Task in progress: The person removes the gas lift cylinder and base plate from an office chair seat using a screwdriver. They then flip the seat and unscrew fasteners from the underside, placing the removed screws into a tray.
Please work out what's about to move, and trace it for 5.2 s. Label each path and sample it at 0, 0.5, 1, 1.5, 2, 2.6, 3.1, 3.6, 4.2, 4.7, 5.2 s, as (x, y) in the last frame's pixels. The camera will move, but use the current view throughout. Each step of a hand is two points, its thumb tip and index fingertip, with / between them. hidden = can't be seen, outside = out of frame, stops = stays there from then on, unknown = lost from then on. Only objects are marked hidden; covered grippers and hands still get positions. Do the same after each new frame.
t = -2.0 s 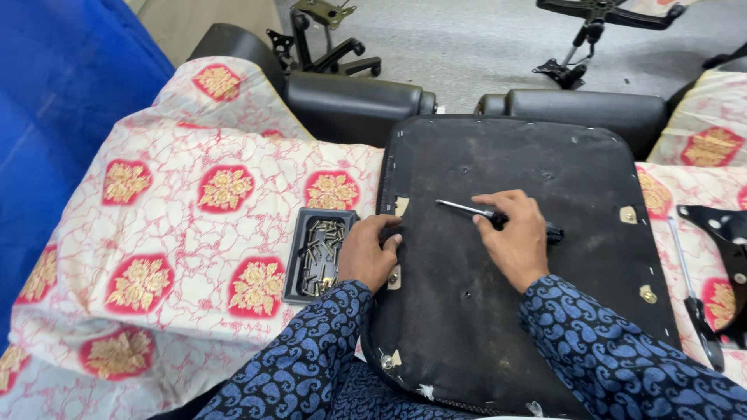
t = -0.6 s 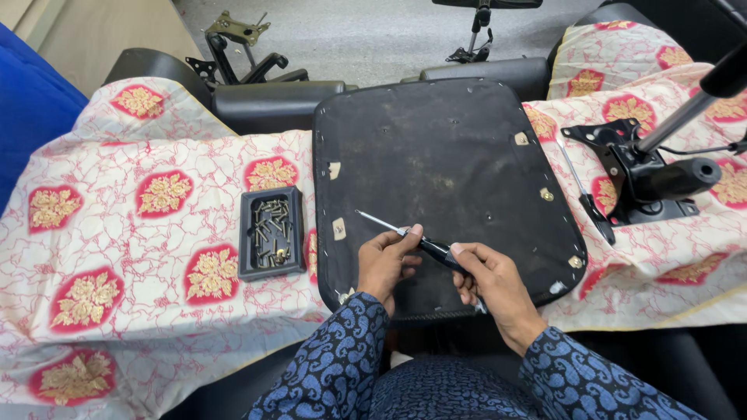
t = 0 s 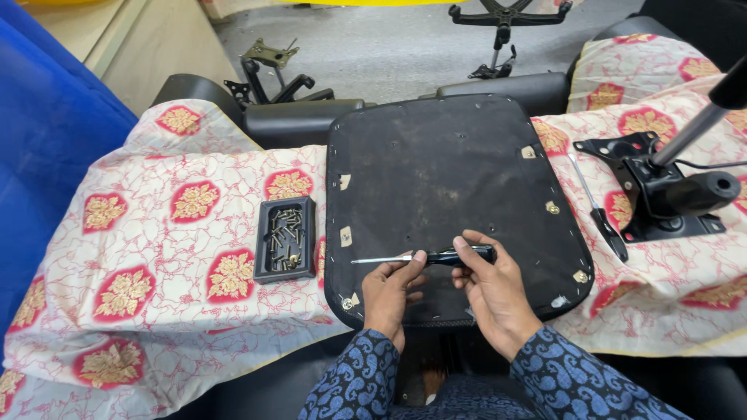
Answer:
black-handled screwdriver: (434, 258) (399, 222) (351, 204) (347, 199) (336, 195) (332, 190) (335, 194) (341, 196) (338, 195) (335, 197) (324, 197)
left hand: (421, 254)/(419, 259) (384, 240)/(398, 250) (361, 256)/(337, 227) stops
right hand: (459, 239)/(461, 229) (388, 215)/(404, 194) (350, 194)/(361, 172) (340, 196)/(351, 173) (334, 176)/(332, 151) (322, 160)/(319, 142) (334, 153)/(335, 143) (350, 153)/(346, 147) (339, 156)/(340, 143) (351, 158)/(343, 144) (331, 164)/(321, 153)

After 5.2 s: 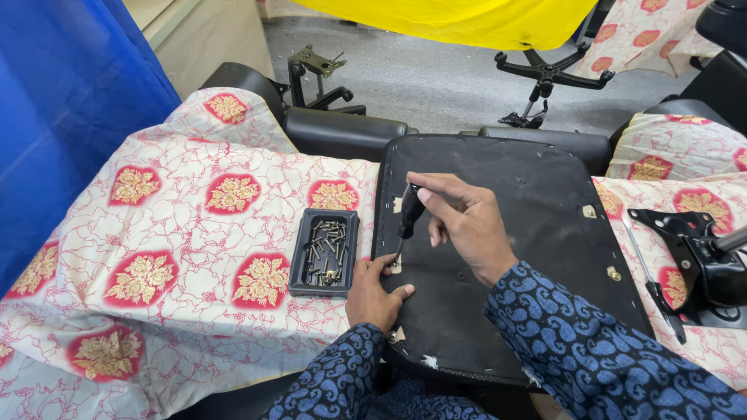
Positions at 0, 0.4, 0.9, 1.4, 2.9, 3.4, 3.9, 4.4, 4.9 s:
right hand: (424, 196)/(411, 181) (419, 189)/(416, 176) (414, 193)/(413, 181) (415, 191)/(413, 179) (440, 186)/(426, 174) (436, 186)/(425, 170) (434, 189)/(421, 175) (430, 193)/(417, 178) (439, 190)/(422, 175)

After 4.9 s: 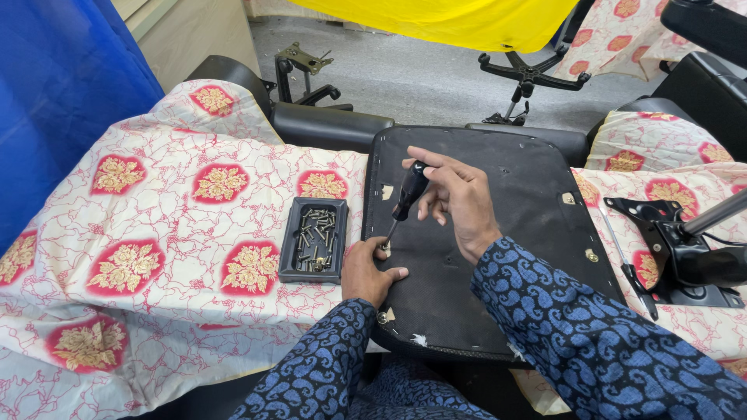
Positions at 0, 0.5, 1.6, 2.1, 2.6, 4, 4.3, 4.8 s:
right hand: (428, 168)/(412, 154) (419, 172)/(410, 154) (424, 172)/(415, 157) (419, 173)/(414, 156) (425, 166)/(417, 154) (410, 170)/(409, 156) (414, 176)/(411, 169) (426, 175)/(417, 154)

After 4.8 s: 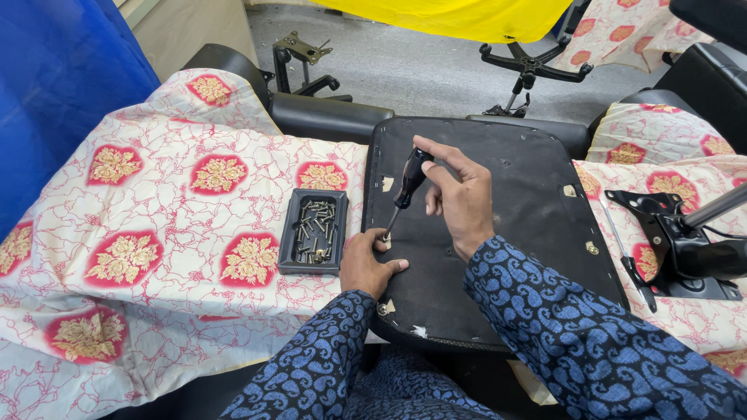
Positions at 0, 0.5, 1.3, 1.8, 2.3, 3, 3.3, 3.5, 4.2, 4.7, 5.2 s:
right hand: (426, 166)/(416, 144) (420, 157)/(408, 143) (413, 153)/(410, 142) (421, 153)/(414, 146) (424, 157)/(414, 146) (416, 158)/(419, 143) (433, 159)/(427, 140) (418, 152)/(421, 149) (428, 160)/(428, 141) stops

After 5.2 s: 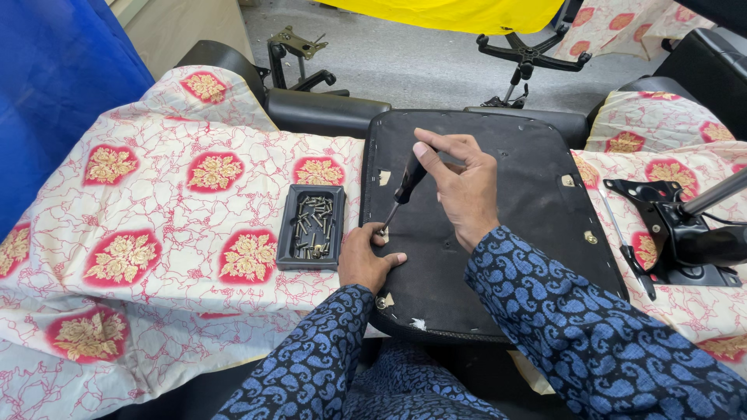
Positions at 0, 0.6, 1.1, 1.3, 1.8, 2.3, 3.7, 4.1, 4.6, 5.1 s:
right hand: (419, 150)/(416, 137) (428, 150)/(421, 133) (427, 148)/(426, 131) (441, 153)/(429, 135) (444, 152)/(428, 137) (447, 151)/(430, 134) (427, 147)/(425, 135) (435, 155)/(427, 138) (432, 153)/(423, 141) (428, 158)/(418, 145)

